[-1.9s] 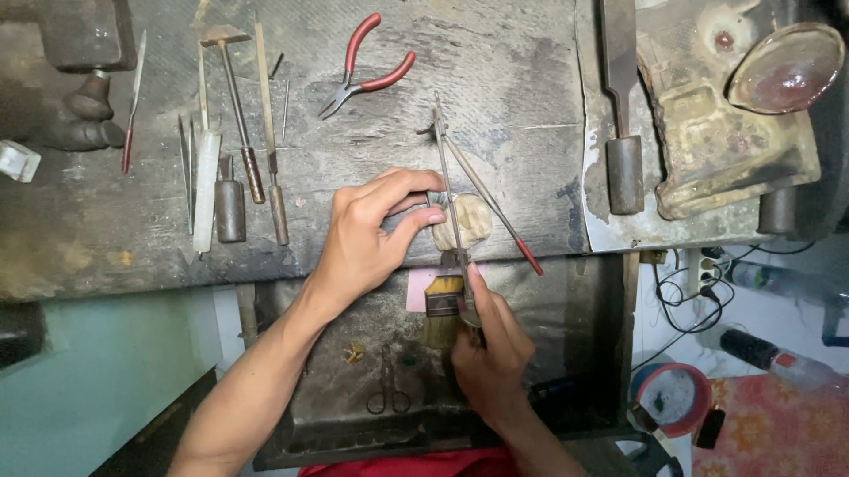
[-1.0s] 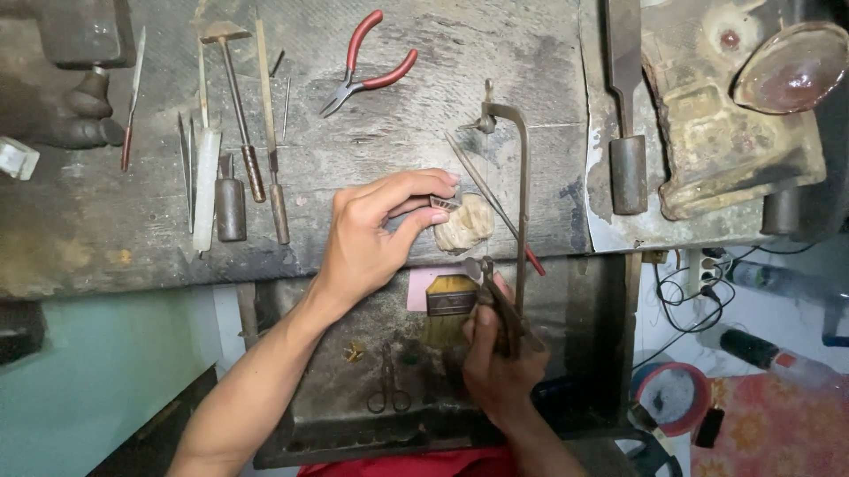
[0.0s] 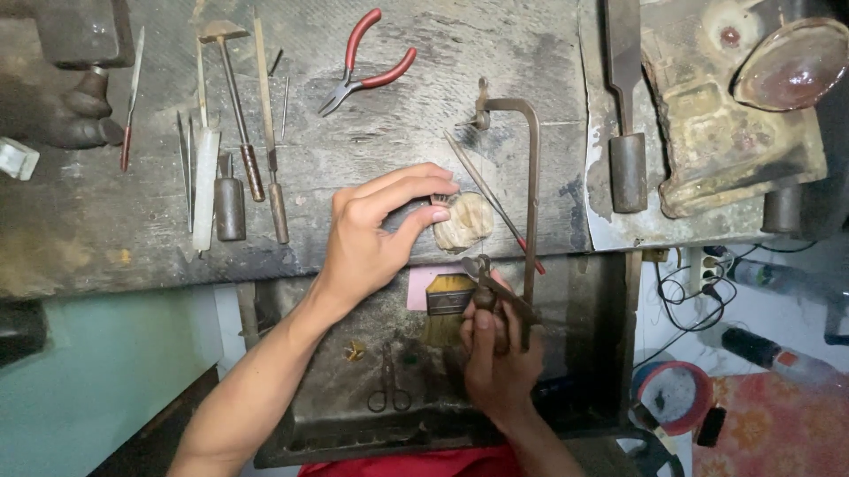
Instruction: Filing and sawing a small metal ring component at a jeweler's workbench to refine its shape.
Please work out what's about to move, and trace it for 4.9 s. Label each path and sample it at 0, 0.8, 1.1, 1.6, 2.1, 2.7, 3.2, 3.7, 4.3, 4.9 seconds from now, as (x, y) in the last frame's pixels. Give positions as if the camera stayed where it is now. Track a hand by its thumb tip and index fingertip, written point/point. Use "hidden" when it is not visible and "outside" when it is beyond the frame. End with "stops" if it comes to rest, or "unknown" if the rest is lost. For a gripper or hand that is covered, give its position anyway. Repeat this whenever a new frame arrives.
jeweler's saw: (532, 220) (468, 221) (468, 220) (454, 220) (456, 222) (468, 242) (481, 224) (470, 243) (467, 241) (538, 226)
left hand: (449, 207)/(453, 192) (447, 205)/(445, 198) (446, 204)/(445, 200) (446, 203)/(441, 208) (446, 201)/(443, 205) stops
right hand: (481, 315)/(492, 278) (468, 310)/(473, 283) (469, 310)/(474, 285) (475, 323)/(473, 276) (482, 312)/(474, 277) (471, 331)/(478, 303) (468, 314)/(467, 299) (469, 328)/(470, 311) (463, 328)/(471, 312) (479, 321)/(469, 302)

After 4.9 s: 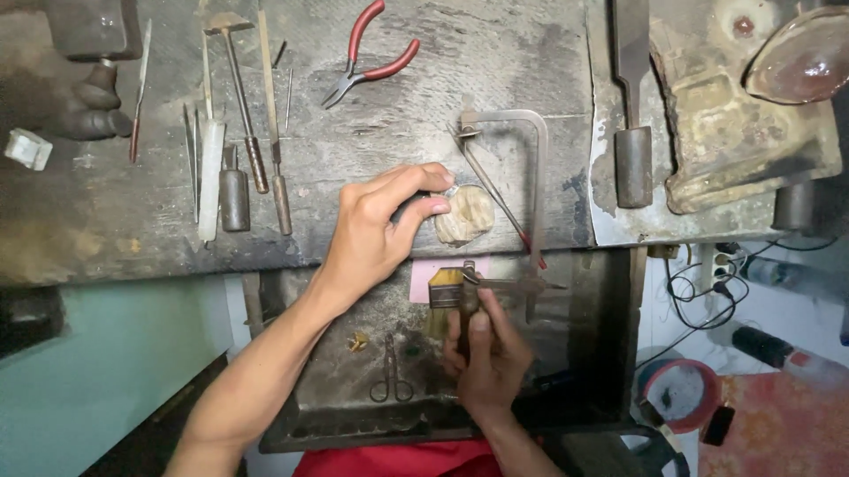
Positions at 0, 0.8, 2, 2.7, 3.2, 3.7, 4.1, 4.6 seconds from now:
jeweler's saw: (539, 220) (516, 220) (546, 219) (538, 220) (519, 222) (504, 223) stops
small metal ring: (448, 192) (443, 193) (441, 180) (451, 180) (496, 193) (502, 190) stops
left hand: (444, 199)/(442, 192) (436, 195)/(439, 195) (467, 207)/(434, 172) (446, 184)/(449, 164) (490, 191)/(491, 189) (490, 193)/(512, 173) stops
right hand: (478, 314)/(468, 296) (470, 311)/(475, 274) (483, 317)/(506, 274) (485, 318)/(507, 281) (548, 293)/(554, 264) (543, 279)/(543, 255) stops

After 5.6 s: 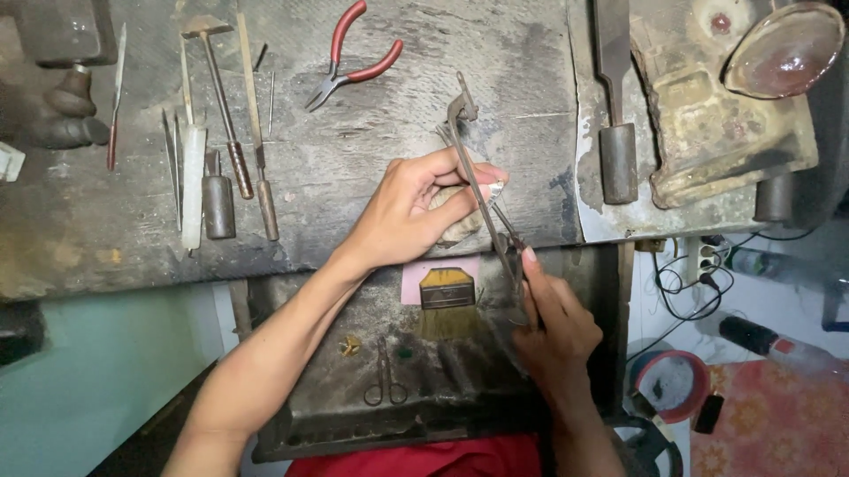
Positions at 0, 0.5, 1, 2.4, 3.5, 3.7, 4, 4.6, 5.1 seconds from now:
jeweler's saw: (488, 223) (488, 225) (501, 243) (635, 220) (546, 230) (544, 231) (535, 230) (473, 242) (466, 233)
small metal ring: (494, 191) (493, 190) (495, 189) (469, 179) (421, 187) (425, 185) (423, 231) (423, 240) (423, 240)
left hand: (481, 195)/(498, 178) (482, 197)/(496, 184) (483, 193)/(488, 192) (468, 196)/(472, 165) (440, 204)/(425, 172) (430, 199)/(423, 181) (417, 236)/(414, 222) (411, 244)/(417, 238) (411, 243)/(414, 249)
right hand: (530, 279)/(522, 252) (529, 282)/(522, 256) (535, 298)/(528, 267) (559, 291)/(566, 270) (503, 323)/(514, 288) (493, 329)/(510, 292) (489, 332)/(499, 301) (451, 336)/(450, 308) (438, 329)/(439, 300)

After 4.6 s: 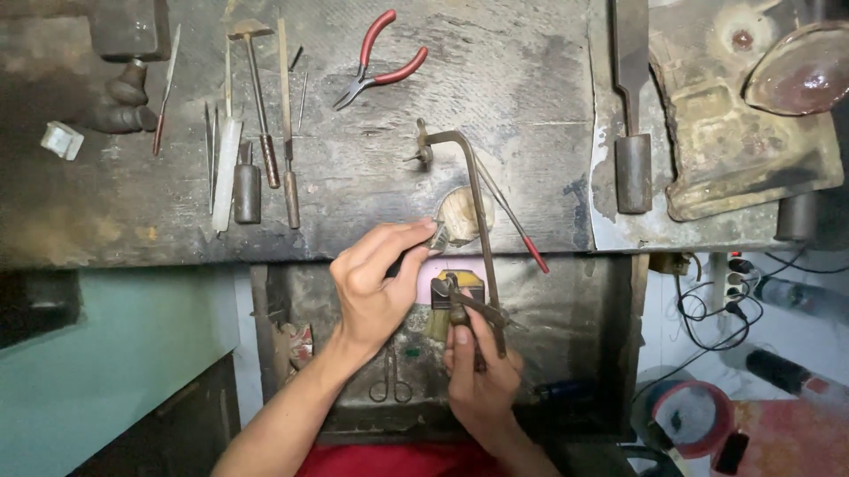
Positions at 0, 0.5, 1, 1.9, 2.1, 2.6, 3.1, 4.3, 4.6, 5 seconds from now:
jeweler's saw: (486, 244) (480, 235) (487, 234) (482, 241) (481, 266) (476, 260) (475, 271) (508, 289) (530, 254) (544, 244)
small metal ring: (436, 236) (436, 236) (436, 235) (436, 234) (436, 234) (436, 231) (437, 236) (434, 235) (428, 224) (433, 207)
left hand: (425, 240)/(431, 234) (425, 238)/(427, 243) (426, 237)/(430, 243) (425, 233)/(428, 244) (424, 233)/(427, 242) (426, 233)/(429, 244) (426, 234)/(426, 249) (425, 237)/(427, 246) (420, 222)/(427, 210) (420, 205)/(439, 191)
right hand: (459, 334)/(459, 306) (446, 326)/(449, 298) (447, 324)/(449, 296) (449, 335)/(451, 307) (451, 354)/(451, 328) (454, 347)/(453, 325) (456, 350)/(455, 326) (464, 380)/(474, 359) (495, 342)/(509, 309) (497, 337)/(519, 295)

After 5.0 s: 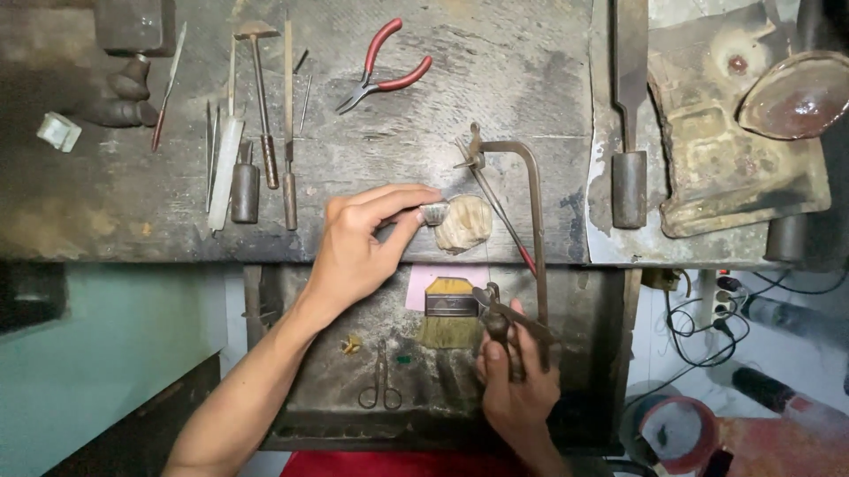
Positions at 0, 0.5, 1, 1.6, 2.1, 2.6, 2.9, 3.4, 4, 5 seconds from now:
jeweler's saw: (540, 254) (542, 224) (536, 227) (529, 230) (526, 229) (527, 227) (524, 250) (525, 241) (524, 242) (519, 256)
small metal ring: (432, 213) (452, 189) stops
left hand: (420, 211)/(439, 198) (449, 199)/(461, 179) (447, 195)/(456, 188) (441, 192)/(459, 189) (442, 191)/(460, 187) (442, 190)/(460, 182) (444, 191)/(461, 184) stops
right hand: (490, 346)/(514, 305) (484, 324)/(493, 290) (468, 317)/(479, 284) (450, 316)/(468, 280) (450, 317)/(467, 282) (450, 320)/(468, 284) (448, 331)/(464, 295) (445, 326)/(467, 292) (441, 326)/(464, 292) (438, 335)/(462, 301)

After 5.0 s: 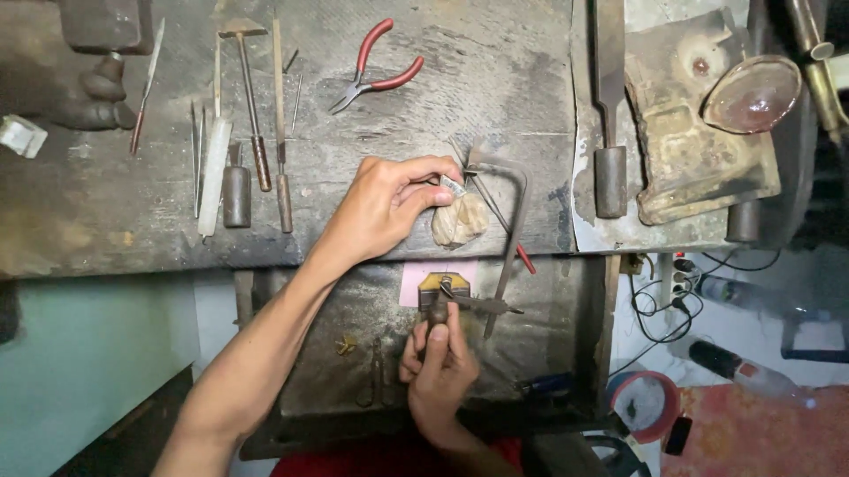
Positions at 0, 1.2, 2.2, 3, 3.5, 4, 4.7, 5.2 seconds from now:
jeweler's saw: (511, 249) (508, 252) (507, 250) (510, 251) (621, 216) (512, 154) stops
small metal ring: (451, 186) (448, 188) (450, 187) (451, 187) (450, 187) (451, 193) (463, 190) (498, 197)
red-handled needle file: (494, 207) (494, 207) (494, 207) (494, 207) (494, 207) (494, 207) (500, 227) (544, 234)
left hand: (448, 193)/(458, 184) (448, 193)/(458, 183) (450, 192)/(461, 181) (451, 193)/(461, 182) (448, 196)/(459, 182) (454, 202)/(459, 187) (472, 209)/(467, 182) (511, 212)/(522, 183)
right hand: (437, 330)/(457, 296) (436, 331)/(456, 297) (435, 330)/(458, 294) (437, 332)/(457, 296) (533, 302)/(547, 281) (588, 205)/(593, 182) (518, 285)/(523, 246) (542, 277)/(541, 263)

